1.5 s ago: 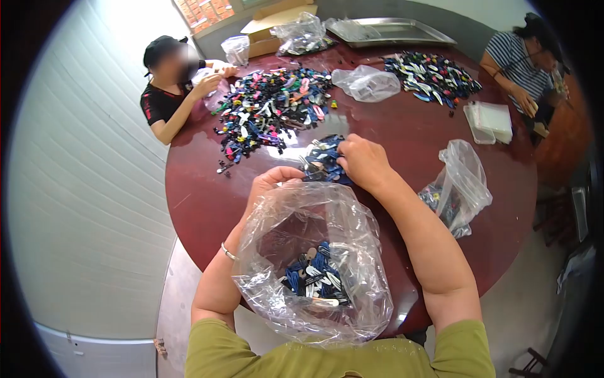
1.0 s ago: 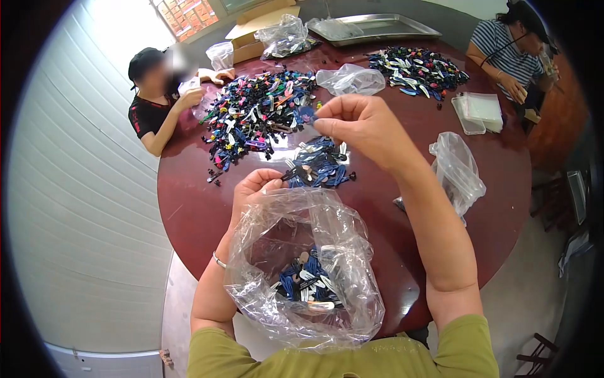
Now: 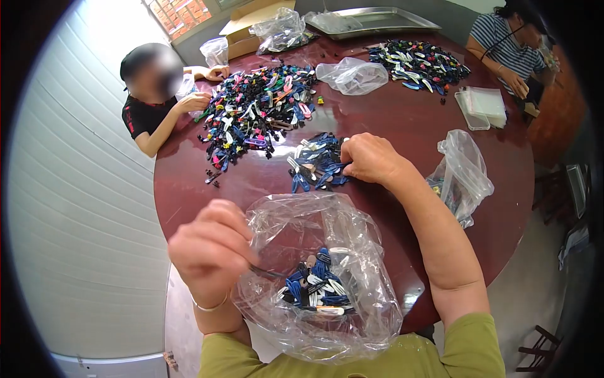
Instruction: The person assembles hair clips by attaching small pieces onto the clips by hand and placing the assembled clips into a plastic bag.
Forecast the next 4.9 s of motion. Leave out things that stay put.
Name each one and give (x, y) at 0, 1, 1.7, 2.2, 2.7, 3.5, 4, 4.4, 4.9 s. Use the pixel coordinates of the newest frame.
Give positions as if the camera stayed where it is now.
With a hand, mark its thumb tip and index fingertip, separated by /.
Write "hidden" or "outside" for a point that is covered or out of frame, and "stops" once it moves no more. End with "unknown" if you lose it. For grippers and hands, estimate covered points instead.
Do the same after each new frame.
left hand: (244, 258)/(246, 255) (305, 203)/(296, 174) (306, 202)/(303, 176) (304, 203)/(302, 177) (301, 204)/(301, 178) (301, 202)/(301, 178) (304, 204)/(303, 177) (305, 205)/(305, 180) (300, 204)/(301, 179)
right hand: (349, 173)/(349, 162) (337, 159)/(342, 135) (333, 161)/(333, 154) (332, 148)/(334, 145) (331, 126)/(331, 125) (343, 156)/(348, 152) (333, 99)/(329, 94) (307, 215)/(305, 196) (348, 158)/(349, 153)

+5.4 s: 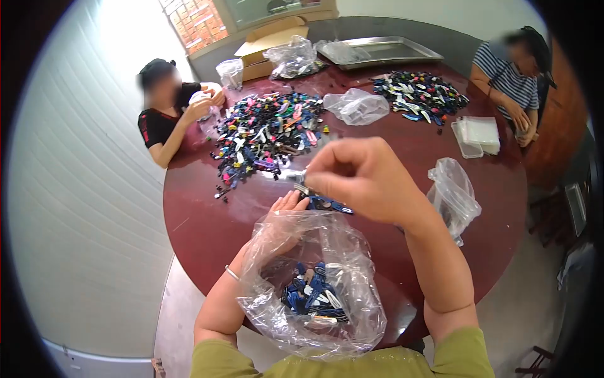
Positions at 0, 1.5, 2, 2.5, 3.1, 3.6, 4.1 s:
white hair clip: hidden hidden hidden (286, 231) (306, 305) stops
left hand: (304, 223)/(306, 198) (304, 207)/(303, 203) (305, 212)/(303, 202) (296, 203)/(297, 195) (298, 200)/(297, 192) (309, 221)/(311, 205) (308, 219)/(309, 207)
right hand: (314, 188)/(316, 184) (318, 190)/(317, 179) (343, 191)/(348, 186) (301, 198)/(304, 198) (314, 184)/(316, 183) (308, 194)/(309, 187) (344, 203)/(350, 194)

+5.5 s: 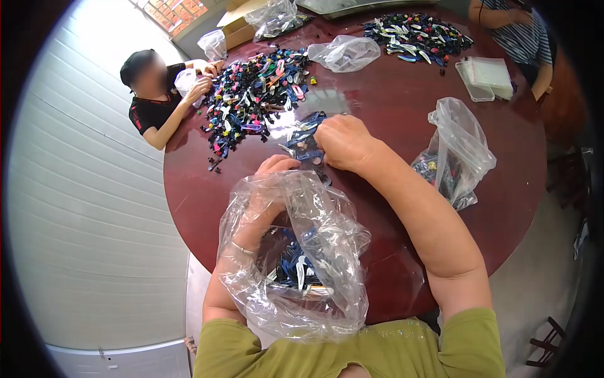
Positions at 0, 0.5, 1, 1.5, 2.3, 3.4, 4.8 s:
left hand: (298, 171)/(297, 164) (296, 170)/(295, 163) (298, 177)/(297, 164) (291, 170)/(293, 165) (217, 211)/(218, 197) (268, 161)/(269, 158) (276, 154)/(277, 154)
right hand: (331, 156)/(327, 149) (331, 156)/(327, 152) (310, 120)/(304, 113) (306, 142)/(305, 135) (314, 162)/(315, 154) (271, 153)/(270, 144) (286, 136)/(295, 141)

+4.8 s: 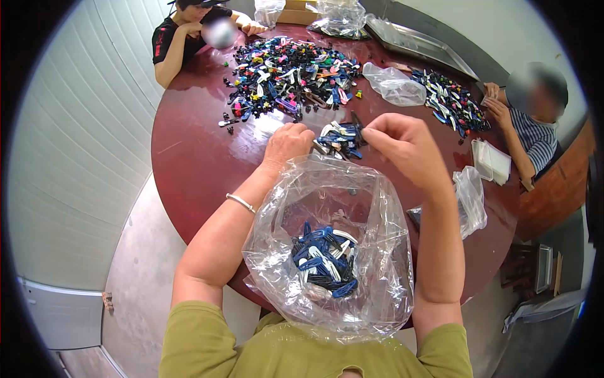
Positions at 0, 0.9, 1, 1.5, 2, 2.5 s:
cream rectangular hair clip: hidden (356, 114) (375, 121) (336, 283) stops
left hand: (308, 143)/(308, 143) (317, 156)/(316, 140) (313, 165)/(313, 148) (320, 173)/(321, 158) (318, 168)/(321, 157) (315, 170)/(318, 160)
right hand: (366, 137)/(367, 145) (371, 124)/(369, 121) (395, 134)/(391, 127) (366, 179)/(369, 174) (362, 164)/(367, 160) (352, 168)/(359, 156)

